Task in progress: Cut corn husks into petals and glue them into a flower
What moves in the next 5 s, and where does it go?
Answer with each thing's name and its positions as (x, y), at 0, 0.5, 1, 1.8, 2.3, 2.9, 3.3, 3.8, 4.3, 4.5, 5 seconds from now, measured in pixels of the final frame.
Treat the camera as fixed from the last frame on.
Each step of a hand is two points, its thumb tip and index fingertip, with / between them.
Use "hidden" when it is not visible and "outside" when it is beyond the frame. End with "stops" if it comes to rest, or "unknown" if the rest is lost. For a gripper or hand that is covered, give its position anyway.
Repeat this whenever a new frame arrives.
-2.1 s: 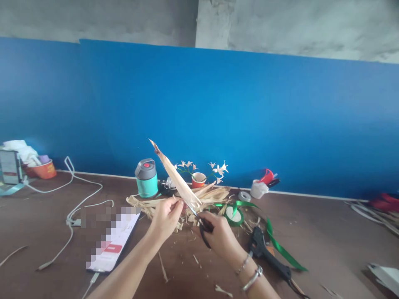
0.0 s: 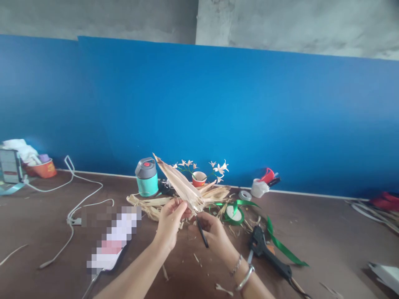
dried corn husk: (181, 185) (180, 188) (171, 184) (169, 182) (169, 181) (186, 192) (183, 195) (186, 192) (182, 191) (179, 187) (169, 180)
black-handled scissors: (198, 223) (198, 223) (205, 214) (205, 215) (204, 216) (212, 211) (210, 213) (211, 213) (208, 214) (207, 215) (192, 226)
left hand: (190, 202)/(188, 206) (189, 203)/(189, 208) (180, 197)/(177, 199) (180, 197)/(179, 200) (184, 199)/(180, 201) (199, 212)/(198, 208) (201, 216)/(198, 223) (201, 214)/(198, 222) (198, 209)/(196, 209) (190, 204)/(188, 207) (182, 196)/(179, 199)
right hand: (189, 229)/(189, 222) (190, 227)/(189, 223) (195, 221)/(198, 215) (195, 224)/(200, 217) (193, 223)/(198, 216) (199, 214)/(203, 213) (197, 218)/(205, 211) (198, 218)/(202, 213) (195, 218)/(203, 214) (194, 217)/(202, 214) (184, 230)/(187, 230)

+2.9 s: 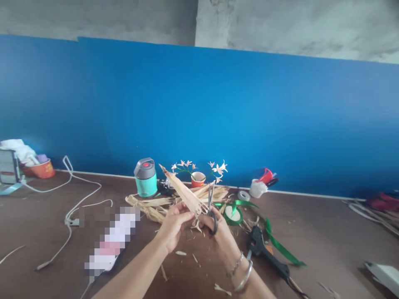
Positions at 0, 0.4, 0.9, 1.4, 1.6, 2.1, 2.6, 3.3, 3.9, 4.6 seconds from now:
dried corn husk: (185, 193) (182, 196) (184, 193) (181, 192) (178, 188) (168, 180) (173, 181) (176, 182) (178, 182) (180, 183)
black-handled scissors: (211, 211) (209, 213) (209, 213) (207, 215) (206, 215) (191, 227) (193, 224) stops
left hand: (197, 212)/(197, 208) (199, 216)/(197, 223) (199, 214)/(197, 222) (196, 210)/(195, 209) (189, 204)/(187, 208) (180, 196)/(178, 200) (185, 200)/(181, 203) (184, 198)/(183, 202) stops
right hand: (198, 214)/(202, 213) (196, 218)/(203, 211) (197, 218)/(201, 214) (193, 218)/(202, 214) (193, 217)/(200, 215) (183, 230)/(186, 230) (185, 227)/(188, 229) stops

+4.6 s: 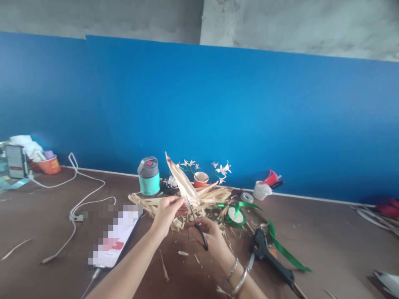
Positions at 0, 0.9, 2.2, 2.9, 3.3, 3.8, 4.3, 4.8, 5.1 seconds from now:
dried corn husk: (183, 183) (186, 182) (188, 191) (186, 194) (187, 192) (179, 186) stops
left hand: (187, 198)/(188, 201) (186, 197)/(187, 195) (184, 199)/(182, 203) (182, 200)/(179, 203) (184, 200)/(181, 204) (180, 196)/(179, 199) stops
right hand: (188, 230)/(191, 228) (188, 233)/(190, 229) (186, 239)/(189, 238) (186, 239)/(190, 238) (186, 240)/(190, 239) (188, 239)/(190, 238) (185, 240)/(189, 237) (187, 240)/(190, 236) (189, 239)/(190, 236)

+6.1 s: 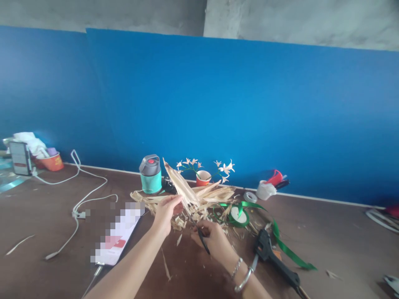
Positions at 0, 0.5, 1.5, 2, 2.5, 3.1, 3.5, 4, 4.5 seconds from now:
dried corn husk: (181, 186) (181, 187) (182, 190) (181, 190) (180, 192) (180, 191) (169, 177) (177, 178) (180, 184)
left hand: (183, 196)/(182, 199) (184, 197)/(182, 198) (185, 200)/(182, 201) (188, 201)/(185, 205) (188, 202)/(184, 206) (189, 203)/(185, 207) (177, 189)/(174, 192) (181, 192)/(178, 194) (184, 196)/(181, 198)

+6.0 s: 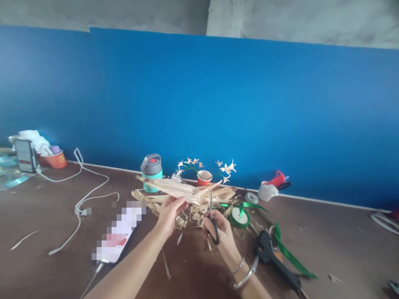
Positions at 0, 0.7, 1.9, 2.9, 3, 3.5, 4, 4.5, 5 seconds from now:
dried corn husk: (174, 189) (179, 200) (174, 195) (179, 178) (183, 182) (178, 206) (179, 207) (179, 207) (176, 190)
black-handled scissors: (211, 218) (203, 224) (203, 221) (198, 230) (198, 230) (207, 219) (206, 221) (206, 220) (198, 227)
left hand: (186, 197)/(184, 198) (196, 206)/(197, 211) (194, 205)/(191, 204) (184, 196)/(181, 200) (187, 199)/(184, 203) (195, 205)/(196, 207) (194, 205)/(195, 205) (194, 205)/(194, 204) (186, 198)/(184, 197)
right hand: (202, 219)/(205, 220) (194, 226)/(197, 227) (194, 224)/(198, 225) (189, 233)/(191, 233) (190, 232)/(192, 231) (199, 220)/(201, 225) (197, 222)/(201, 224) (197, 222)/(202, 225) (191, 228)/(192, 227)

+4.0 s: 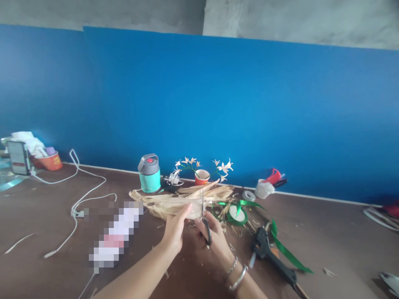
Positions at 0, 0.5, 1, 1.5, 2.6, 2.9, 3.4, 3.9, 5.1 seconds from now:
dried corn husk: (176, 207) (177, 206) (174, 190) (179, 190) stops
black-handled scissors: (204, 219) (204, 219) (196, 225) stops
left hand: (192, 204)/(192, 204) (192, 204)/(192, 203) (184, 197)/(182, 196) (189, 202)/(185, 200) (190, 201)/(189, 202) (189, 202)/(189, 201) (189, 201)/(189, 202) (189, 201)/(188, 201) (185, 195)/(180, 214)
right hand: (195, 221)/(199, 223) (194, 221)/(200, 224) (189, 227)/(190, 226) (186, 228)/(190, 228) (188, 227)/(190, 227) (187, 226)/(190, 227) (187, 227)/(189, 228) (187, 226)/(189, 228) (184, 230)/(189, 229)

